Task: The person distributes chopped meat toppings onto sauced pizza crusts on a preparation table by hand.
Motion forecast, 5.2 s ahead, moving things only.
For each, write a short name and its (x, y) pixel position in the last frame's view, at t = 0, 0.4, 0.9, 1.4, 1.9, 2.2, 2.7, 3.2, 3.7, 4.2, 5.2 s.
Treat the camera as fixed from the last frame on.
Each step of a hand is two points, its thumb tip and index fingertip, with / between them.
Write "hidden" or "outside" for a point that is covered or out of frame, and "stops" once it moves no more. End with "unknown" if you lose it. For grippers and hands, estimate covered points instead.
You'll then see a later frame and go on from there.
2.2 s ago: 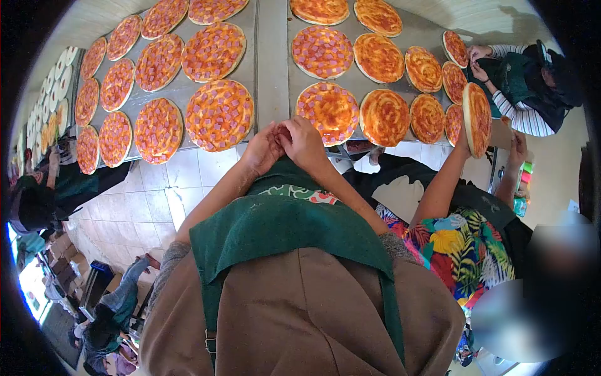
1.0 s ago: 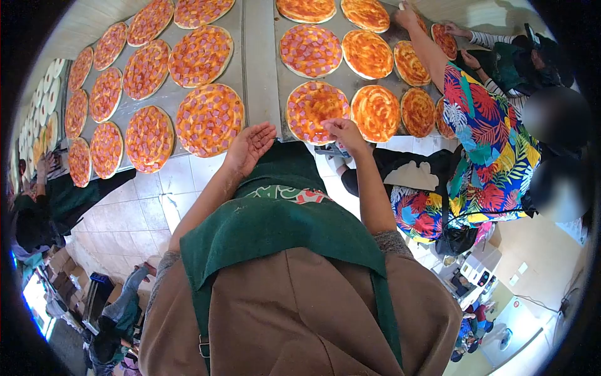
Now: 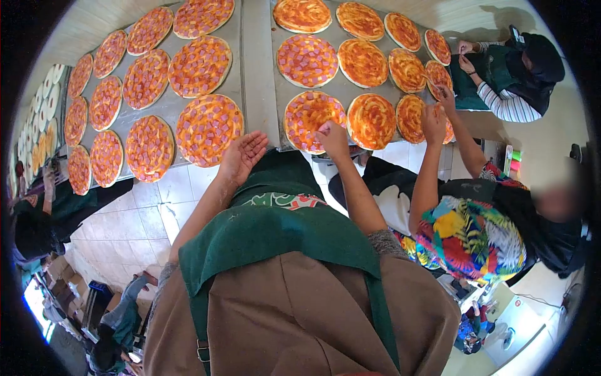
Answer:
handful of chopped pink meat: (322, 134) (335, 139) (332, 134) (343, 129) (340, 121) (345, 120) (340, 110) (334, 106) (327, 100) (282, 122) (316, 129)
left hand: (245, 135)/(259, 134) (247, 134)/(262, 133) (251, 133)/(265, 132) (247, 133)/(262, 132) (248, 134)/(262, 133) (247, 133)/(261, 132) (247, 136)/(261, 134) (247, 136)/(261, 134) (243, 134)/(257, 131) (240, 127)/(266, 125) (246, 129)/(275, 133)
right hand: (316, 136)/(322, 133) (332, 135)/(331, 132) (329, 133)/(333, 132) (340, 128)/(340, 128) (338, 122)/(342, 117) (344, 120)/(342, 117) (338, 111)/(341, 110) (330, 109)/(331, 108) (322, 102)/(324, 100) (281, 123)/(280, 118) (312, 127)/(313, 126)

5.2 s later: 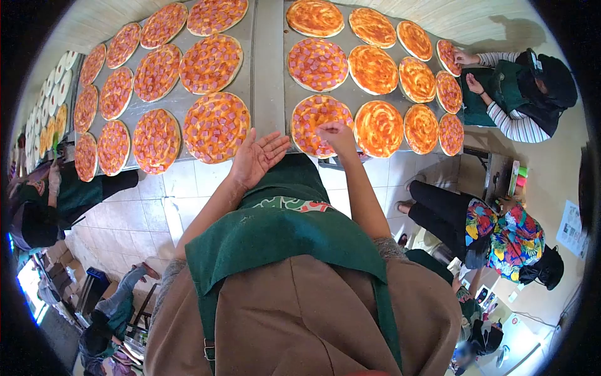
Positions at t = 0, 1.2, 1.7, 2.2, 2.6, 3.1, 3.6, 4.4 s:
handful of chopped pink meat: (322, 133) (323, 116) (295, 125) (280, 138) (333, 132) (333, 132) (344, 125) (343, 119)
left hand: (252, 128)/(280, 134) (245, 130)/(271, 134) (232, 127)/(265, 123) (235, 128)/(269, 124) (233, 123)/(268, 120) stops
right hand: (318, 131)/(319, 129) (321, 122)/(321, 118) (291, 124)/(291, 122) (283, 141)/(277, 130) (331, 130)/(331, 126) (331, 131)/(335, 127) (341, 126)/(341, 123) (338, 120)/(342, 116)

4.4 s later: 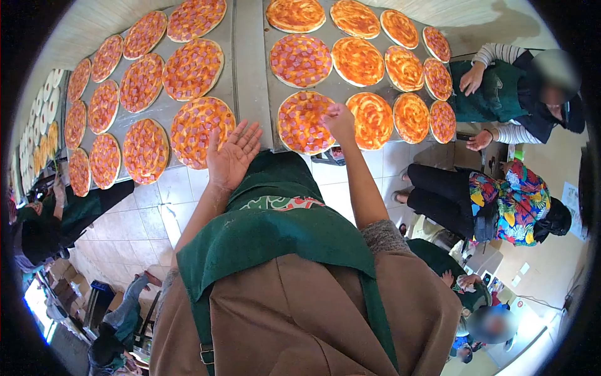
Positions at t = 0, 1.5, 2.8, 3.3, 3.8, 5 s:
left hand: (215, 129)/(248, 122) (491, 256)/(504, 127) (267, 239)/(260, 49) (487, 218)/(482, 182) (401, 122)/(393, 106) (259, 169)/(258, 160)
right hand: (324, 115)/(328, 111) (373, 179)/(373, 179) (346, 173)/(348, 175) (369, 175)/(368, 178) (353, 175)/(349, 177) (342, 136)/(343, 133)

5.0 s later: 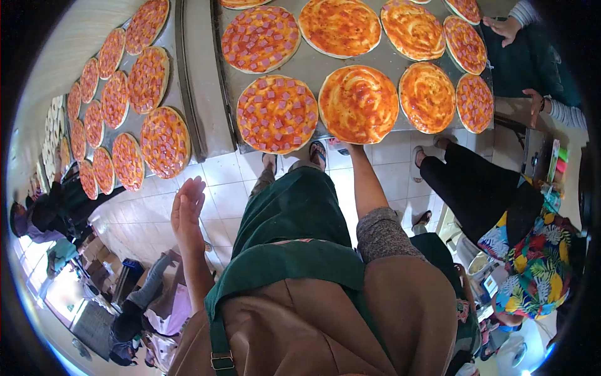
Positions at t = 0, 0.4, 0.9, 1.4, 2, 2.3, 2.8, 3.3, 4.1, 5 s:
handful of chopped pink meat: hidden (351, 146) (301, 192) (267, 174) (236, 162) (230, 159) (223, 151) (217, 156) (225, 155) (236, 148)
left hand: (181, 196)/(190, 180) (205, 198)/(215, 182) (282, 177)/(308, 176) (249, 166)/(262, 164) (227, 164)/(236, 156) (222, 162)/(229, 155) (220, 147)/(225, 141) (203, 147)/(215, 141) (211, 144)/(223, 140) (230, 138)/(243, 140)
right hand: (340, 122)/(344, 117) (349, 128)/(345, 129) (299, 204)/(293, 191) (268, 192)/(261, 176) (234, 168)/(230, 157) (232, 162)/(227, 147) (274, 107)/(275, 102) (257, 98)/(256, 95) (275, 111)/(276, 108) (233, 147)/(235, 140)

